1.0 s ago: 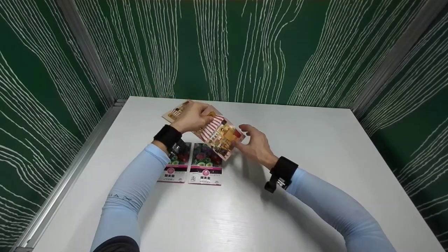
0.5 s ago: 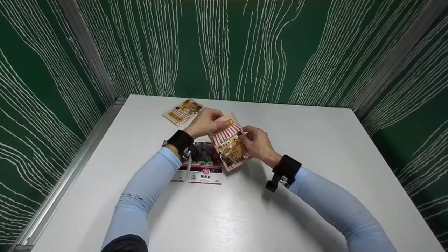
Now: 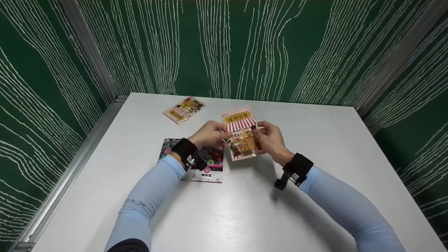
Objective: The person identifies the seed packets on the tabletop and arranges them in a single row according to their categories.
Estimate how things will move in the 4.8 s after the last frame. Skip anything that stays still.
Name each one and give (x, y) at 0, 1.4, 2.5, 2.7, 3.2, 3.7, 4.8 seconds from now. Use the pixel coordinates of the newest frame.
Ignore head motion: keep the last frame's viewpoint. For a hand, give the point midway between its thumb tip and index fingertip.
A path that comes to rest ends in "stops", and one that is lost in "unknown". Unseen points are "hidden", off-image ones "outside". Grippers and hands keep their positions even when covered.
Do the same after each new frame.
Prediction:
orange seed packet with striped awning: (242, 134) (245, 165) stops
left hand: (241, 134) (240, 159) (238, 157) (238, 158) (222, 137) (198, 115) (192, 125)
right hand: (262, 128) (266, 161) (265, 161) (265, 161) (264, 158) (264, 155) (267, 154)

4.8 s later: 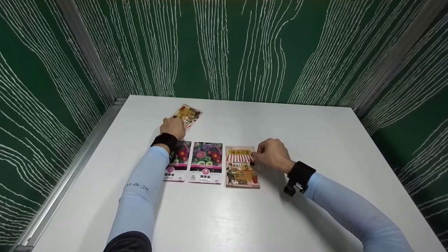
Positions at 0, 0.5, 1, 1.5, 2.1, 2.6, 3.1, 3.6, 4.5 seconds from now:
orange seed packet with striped awning: (184, 118) (184, 119) (185, 117) (194, 109) (216, 116) (233, 131) (245, 140) (264, 131) (281, 164)
left hand: (191, 127) (187, 123) (180, 113) (194, 110) (214, 114) (230, 122) (244, 125) (260, 134) (273, 162)
right hand: (265, 155) (265, 146) (265, 144) (266, 140) (263, 134) (262, 125) (263, 132) (284, 128) (298, 162)

